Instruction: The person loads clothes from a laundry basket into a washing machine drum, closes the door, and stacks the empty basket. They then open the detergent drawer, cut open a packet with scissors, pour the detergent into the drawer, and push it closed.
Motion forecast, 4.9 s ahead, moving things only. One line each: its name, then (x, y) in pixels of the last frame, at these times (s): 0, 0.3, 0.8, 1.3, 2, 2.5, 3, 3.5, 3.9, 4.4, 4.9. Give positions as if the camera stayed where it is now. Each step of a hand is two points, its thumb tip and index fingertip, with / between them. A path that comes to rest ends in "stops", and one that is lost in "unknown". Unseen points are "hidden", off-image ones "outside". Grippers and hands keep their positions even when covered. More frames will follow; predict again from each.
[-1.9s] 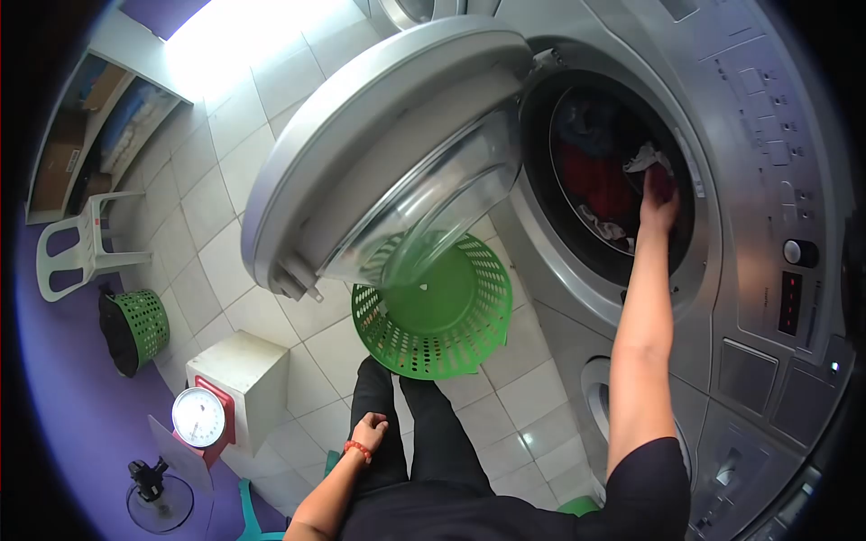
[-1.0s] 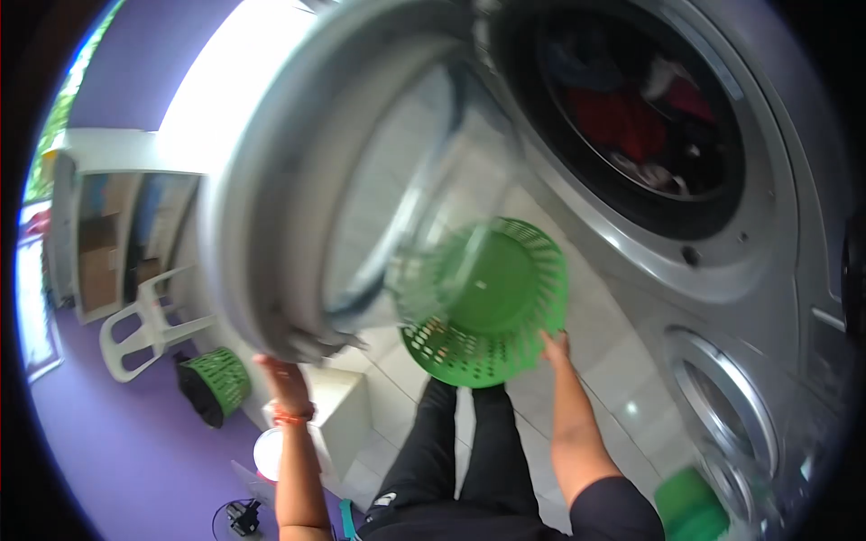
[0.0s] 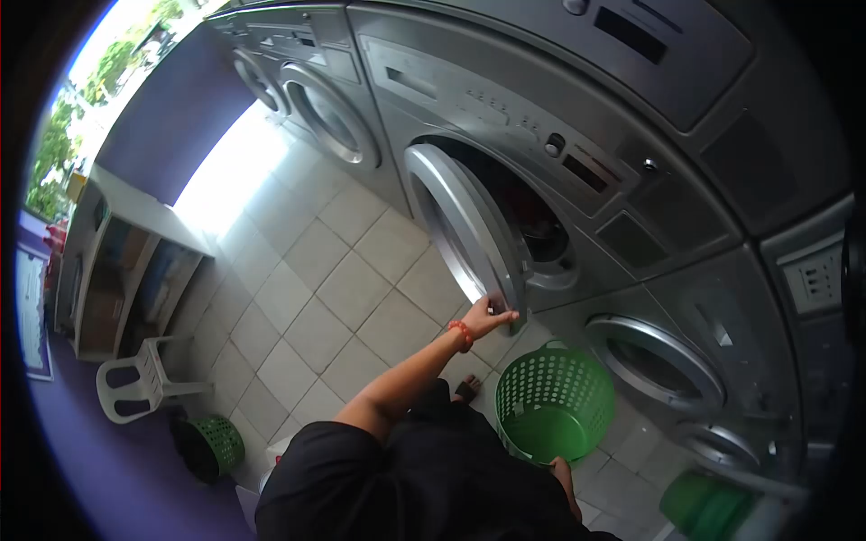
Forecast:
green perforated laundry basket: (555, 406) (543, 436) (533, 447) (531, 446) (534, 460) (556, 498) outside outside hidden hidden hidden
round silver washing machine door: (464, 230) (489, 215) stops
silver detergent drawer: (410, 78) (410, 78) (410, 78) (410, 81) (391, 89) (367, 90) stops
left hand: (517, 317)/(507, 303) (559, 272)/(548, 261) (558, 259)/(557, 263) (408, 75)/(409, 77) (354, 98)/(372, 99) (326, 175)/(337, 167) (560, 424)/(556, 419) (662, 442)/(663, 427) (679, 474)/(678, 461) (658, 498)/(657, 487) (706, 522)/(703, 517)
right hand: (551, 460)/(550, 461) (530, 487)/(537, 490) (517, 491)/(524, 496) (498, 488)/(507, 493) (488, 502)/(500, 504) (520, 538)/(515, 534) outside outside outside (746, 539)/(747, 537) unknown

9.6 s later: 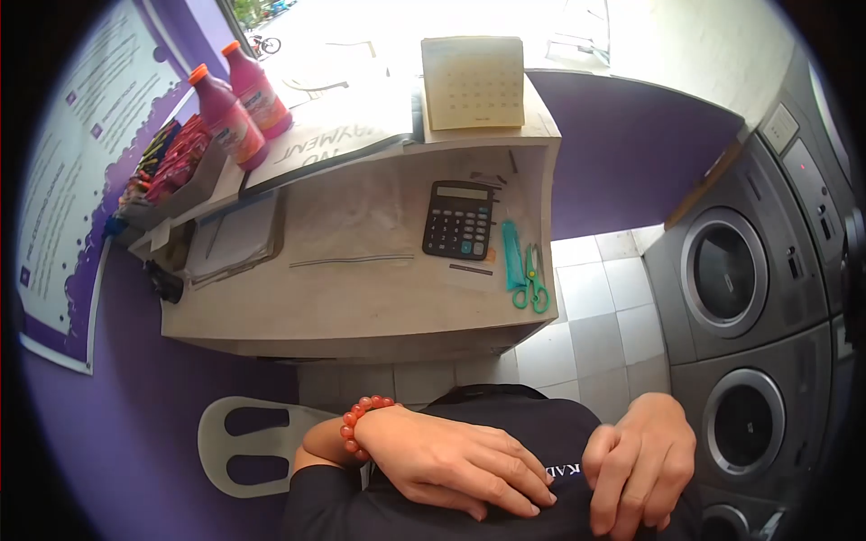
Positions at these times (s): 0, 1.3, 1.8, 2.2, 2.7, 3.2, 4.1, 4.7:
green scissors: (530, 281) (530, 281) (530, 281) (530, 281) (529, 276) (522, 287) (505, 292) (456, 269)
left hand: (486, 517)/(529, 508) (422, 468)/(464, 500) (415, 417)/(442, 446) (396, 410)/(418, 436) (395, 389)/(423, 411) (478, 301)/(487, 288) (487, 299)/(489, 286) (445, 300)/(443, 287)
right hand: (665, 519)/(647, 520) (630, 462)/(641, 448) (542, 435)/(552, 405) (520, 318)/(530, 314) (526, 279)/(531, 272) (523, 276)/(528, 264) (501, 279)/(509, 271) (448, 255)/(442, 246)

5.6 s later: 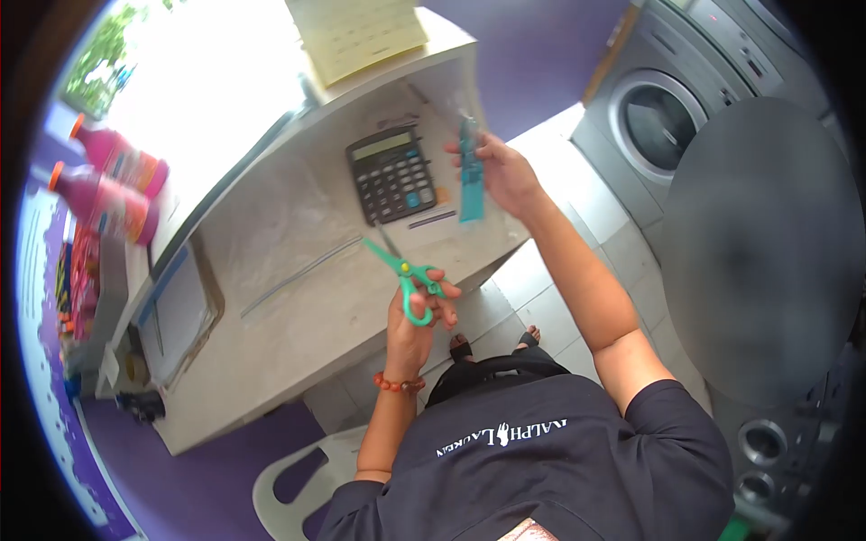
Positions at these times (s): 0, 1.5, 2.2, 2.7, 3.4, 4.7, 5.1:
green scissors: (407, 275) (814, 378) (829, 359) (825, 347) (820, 334) (827, 349) (827, 352)
clear plastic packet of blue detergent: (470, 169) (807, 399) (822, 372) (819, 358) (809, 356) (817, 352) (817, 352)
left hand: (418, 297)/(441, 277) (805, 380)/(804, 375) (824, 357)/(822, 352) (821, 344)/(819, 341) (814, 339)/(814, 337) (822, 349)/(824, 344) (822, 348)/(824, 344)
right hand: (480, 152)/(459, 133) (818, 396)/(815, 392) (831, 365)/(829, 361) (827, 353)/(824, 350) (814, 367)/(815, 365) (821, 355)/(824, 353) (824, 354)/(827, 350)

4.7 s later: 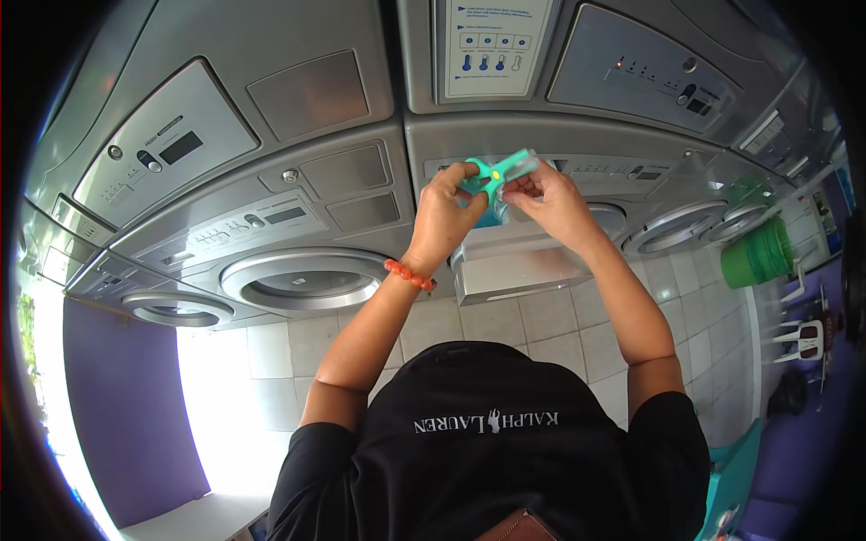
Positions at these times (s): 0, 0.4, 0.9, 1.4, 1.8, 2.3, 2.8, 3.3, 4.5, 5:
green scissors: (492, 176) (502, 184) (497, 170) (501, 187) (495, 181) (476, 161) (472, 145) (460, 173) (448, 164) (444, 146)
clear plastic packet of blue detergent: (502, 199) (494, 207) (489, 203) (490, 207) (484, 205) (477, 196) (472, 193) hidden (469, 195) (471, 180)
left hand: (485, 196)/(478, 175) (481, 196)/(478, 177) (483, 189)/(478, 171) (480, 197)/(477, 176) (472, 191)/(469, 175) (459, 179)/(460, 167) (463, 166)/(463, 154) (453, 197)/(439, 170) (463, 185)/(460, 176) (461, 168)/(457, 160)
right hand: (510, 200)/(510, 180) (505, 195)/(507, 164) (489, 197)/(493, 190) (490, 196)/(486, 190) (483, 202)/(484, 189) (479, 207)/(478, 200) (477, 210)/(482, 210) (484, 197)/(490, 198) (481, 209)/(479, 204) (477, 209)/(488, 207)

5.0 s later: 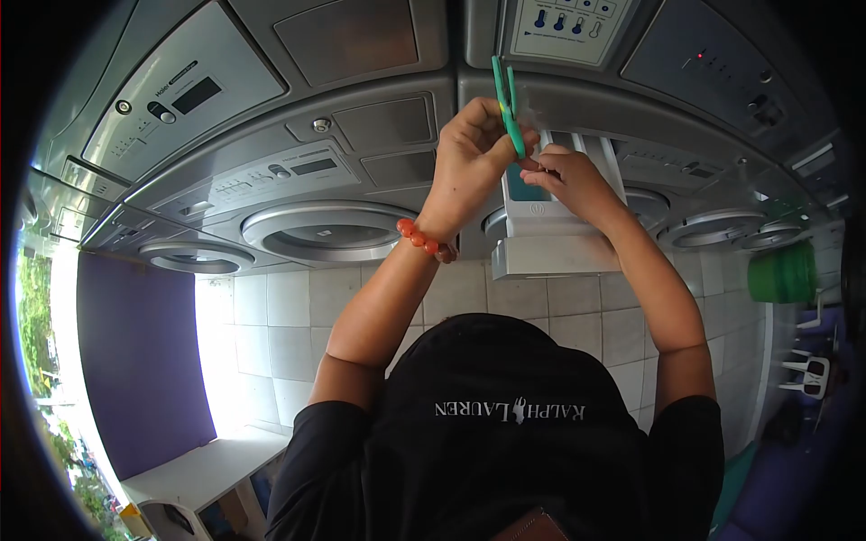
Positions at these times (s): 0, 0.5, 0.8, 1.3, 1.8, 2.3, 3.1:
silver detergent drawer: (558, 211) (558, 211) (558, 211) (558, 211) (575, 201) (557, 155) (577, 161)
green scissors: (506, 108) (491, 113) (524, 147) (554, 205) (590, 311) (580, 167) (617, 155)
clear plastic packet of blue detergent: (529, 149) (515, 152) (526, 170) (581, 188) (697, 279) (723, 323) (725, 332)
left hand: (523, 136)/(519, 126) (507, 138)/(504, 126) (504, 163)/(503, 145) (532, 213)/(544, 187) (587, 301)/(597, 288) (597, 177)/(589, 163) (634, 164)/(611, 153)
right hand: (529, 181)/(541, 179) (528, 183)/(536, 179) (533, 170)/(529, 168) (590, 160)/(578, 157) (719, 246)/(721, 240) (738, 297)/(741, 294) (740, 310)/(742, 308)

